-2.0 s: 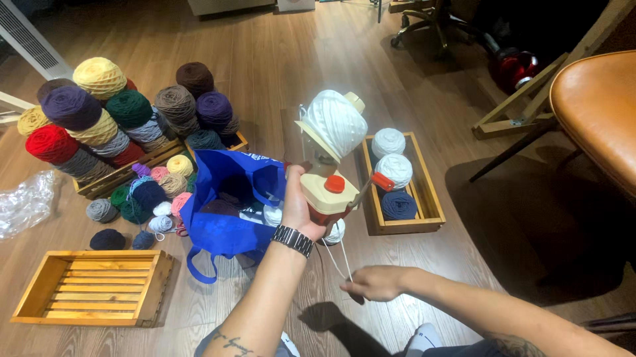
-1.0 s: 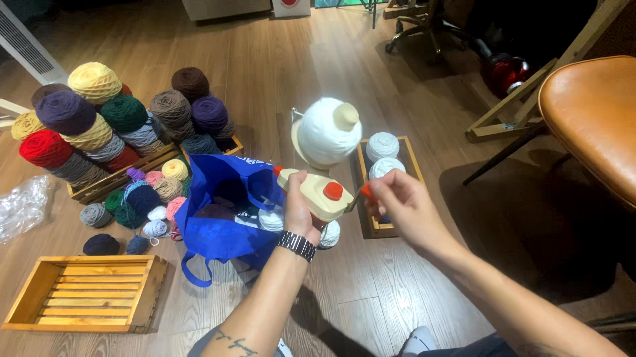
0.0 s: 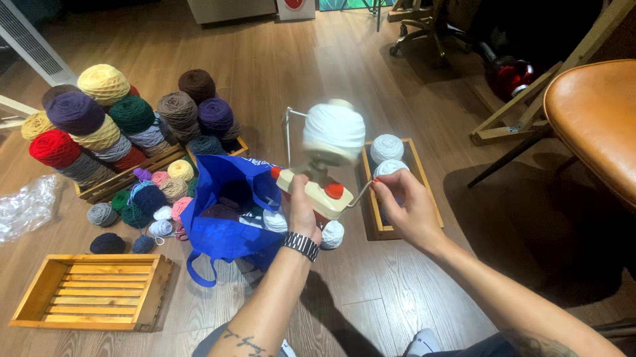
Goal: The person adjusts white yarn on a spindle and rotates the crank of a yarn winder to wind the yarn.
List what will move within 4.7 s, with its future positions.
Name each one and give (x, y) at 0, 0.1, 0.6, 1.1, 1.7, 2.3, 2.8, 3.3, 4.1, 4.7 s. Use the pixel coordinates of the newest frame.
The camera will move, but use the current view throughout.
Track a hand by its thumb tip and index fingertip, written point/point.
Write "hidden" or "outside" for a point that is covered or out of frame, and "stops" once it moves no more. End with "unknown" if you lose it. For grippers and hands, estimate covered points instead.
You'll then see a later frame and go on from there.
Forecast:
cream and red hand-crank yarn winder: (322, 193) (321, 189) (315, 187) (324, 188) (317, 190) (319, 193) (312, 187) (316, 185) (312, 185) (317, 182)
white yarn cake: (334, 131) (327, 129) (317, 125) (331, 124) (328, 128) (330, 130) (316, 131) (319, 122) (318, 124) (317, 116)
left hand: (309, 178)/(298, 177) (310, 174)/(300, 173) (305, 171)/(300, 171) (311, 172)/(298, 171) (297, 170)/(295, 171) (306, 172)/(299, 171) (296, 167)/(292, 172) stops
right hand: (376, 185)/(377, 180) (371, 191)/(373, 184) (336, 235)/(341, 231) (369, 192)/(372, 187) (331, 242)/(339, 242) (372, 188)/(374, 180) (331, 236)/(332, 231) (353, 207)/(353, 202) (330, 235)/(332, 229) (361, 185)/(362, 178)

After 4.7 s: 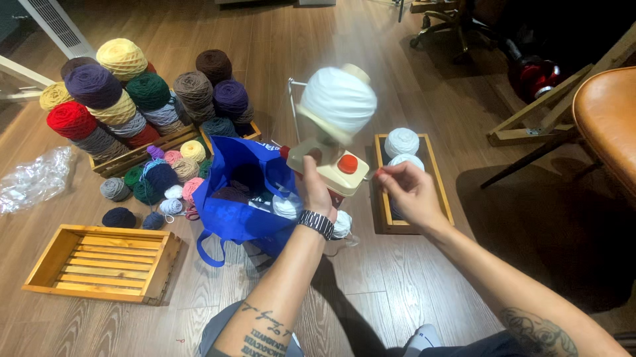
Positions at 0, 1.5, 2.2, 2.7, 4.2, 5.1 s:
white yarn cake: (338, 101) (341, 112) (343, 110) (336, 113) (344, 119) (338, 117)
right hand: (377, 175)/(379, 168) (378, 176)/(380, 169) (362, 198)/(366, 195) (352, 214)/(355, 208) (342, 230)/(347, 229) (350, 219)/(353, 214)

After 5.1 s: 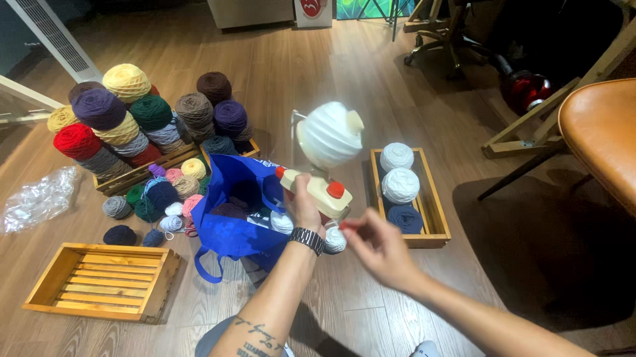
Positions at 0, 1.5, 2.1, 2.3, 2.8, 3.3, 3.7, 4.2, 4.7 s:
cream and red hand-crank yarn winder: (323, 191) (327, 193) (341, 193) (340, 194) (339, 200) (367, 216) (352, 198) (331, 187) (333, 189)
white yarn cake: (329, 135) (343, 137) (375, 156) (377, 155) (373, 157) (406, 172) (368, 139) (340, 128) (343, 130)
left hand: (311, 173)/(300, 171) (315, 176)/(307, 172) (331, 177)/(336, 176) (332, 177)/(342, 177) (329, 175)/(344, 175) (362, 187)/(377, 192) (339, 174)/(358, 173) (309, 164)/(336, 165) (310, 164)/(336, 166)
right hand: (343, 233)/(346, 228) (354, 219)/(355, 215) (406, 155)/(406, 149) (410, 155)/(407, 155) (422, 159)/(408, 167) (404, 181)/(392, 183) (347, 246)/(344, 240) (352, 285)/(362, 303) (367, 288)/(383, 307)

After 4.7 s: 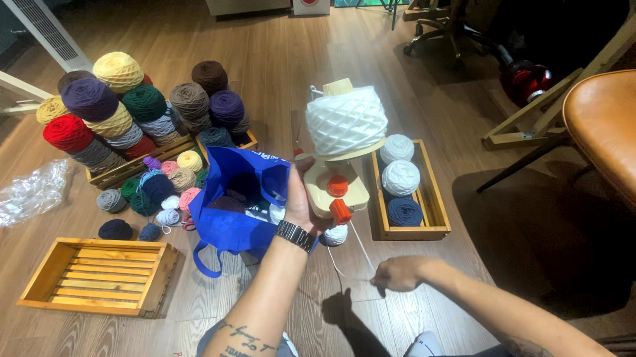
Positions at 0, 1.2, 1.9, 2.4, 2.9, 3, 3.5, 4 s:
cream and red hand-crank yarn winder: (336, 181) (336, 182) (334, 186) (326, 187) (330, 188) (331, 188) (325, 187) (321, 186)
white yarn cake: (346, 121) (349, 122) (339, 121) (334, 120) (346, 128) (343, 126) (332, 126) (337, 128)
left hand: (312, 156)/(339, 158) (316, 160)/(328, 156) (316, 161)/(322, 161) (310, 159)/(308, 160) (314, 162)/(312, 165) (315, 165)/(311, 169) (311, 165)/(305, 167) (307, 161)/(301, 164)
right hand: (368, 281)/(385, 299) (365, 198)/(362, 202) (388, 186)/(389, 181) (340, 240)/(344, 228) (385, 185)/(388, 182) (376, 194)/(378, 191) (370, 197)/(375, 195) (352, 225)/(355, 222)

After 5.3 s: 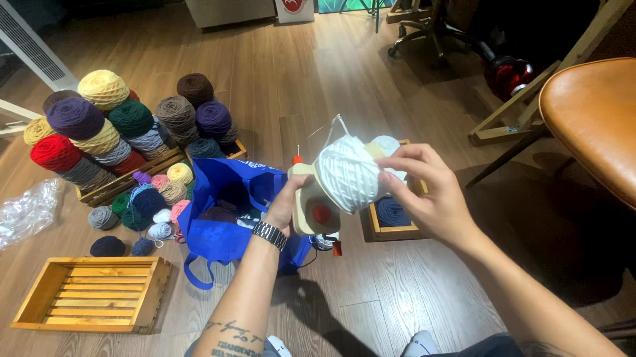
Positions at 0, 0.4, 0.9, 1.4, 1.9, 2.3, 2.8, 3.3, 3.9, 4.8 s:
cream and red hand-crank yarn winder: (316, 202) (312, 202) (312, 205) (327, 218) (333, 224) (336, 216) (337, 203) (311, 200) (341, 210) (332, 203)
white yarn cake: (350, 173) (349, 171) (344, 167) (374, 202) (388, 219) (388, 208) (378, 175) (352, 159) (380, 162) (362, 147)
left hand: (311, 177)/(322, 176) (308, 177)/(317, 178) (305, 175)/(318, 175) (329, 195)/(339, 200) (343, 204)/(347, 208) (346, 195)/(345, 196) (345, 181)/(332, 184) (308, 171)/(318, 175) (338, 178)/(357, 188) (316, 172)/(341, 184)
right hand: (383, 177)/(377, 164) (382, 187)/(376, 181) (373, 192)/(370, 183) (407, 175)/(382, 160) (412, 178)/(378, 174) (391, 179)/(383, 166) (381, 188)/(366, 182) (406, 173)/(395, 168) (364, 209)/(357, 212) (336, 292)/(350, 304)

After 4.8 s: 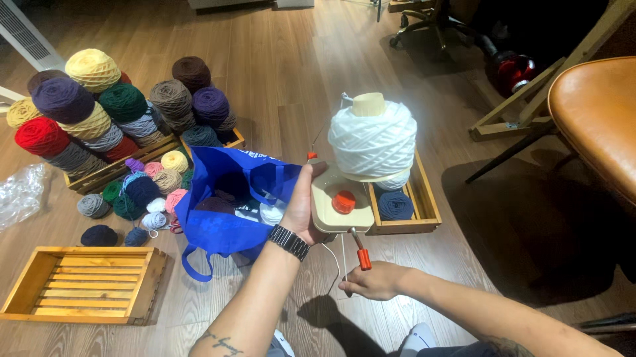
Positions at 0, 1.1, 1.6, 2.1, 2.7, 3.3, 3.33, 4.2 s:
cream and red hand-crank yarn winder: (342, 195) (322, 188) (326, 188) (333, 188) (330, 189) (333, 206) (334, 207) (343, 203)
white yarn cake: (372, 139) (344, 130) (355, 135) (372, 146) (363, 142) (388, 176) (390, 178) (371, 153)
left hand: (326, 163)/(352, 176) (310, 162)/(296, 170) (323, 164)/(302, 174) (350, 165)/(317, 168) (333, 160)/(305, 168) (340, 179)/(333, 185) (342, 181)/(336, 187) (339, 171)/(350, 188)
right hand: (340, 285)/(352, 297) (367, 205)/(371, 183) (368, 200)/(369, 182) (353, 205)/(350, 205) (380, 186)/(376, 180) (397, 189)/(391, 182) (395, 190)/(390, 184) (338, 253)/(337, 267)

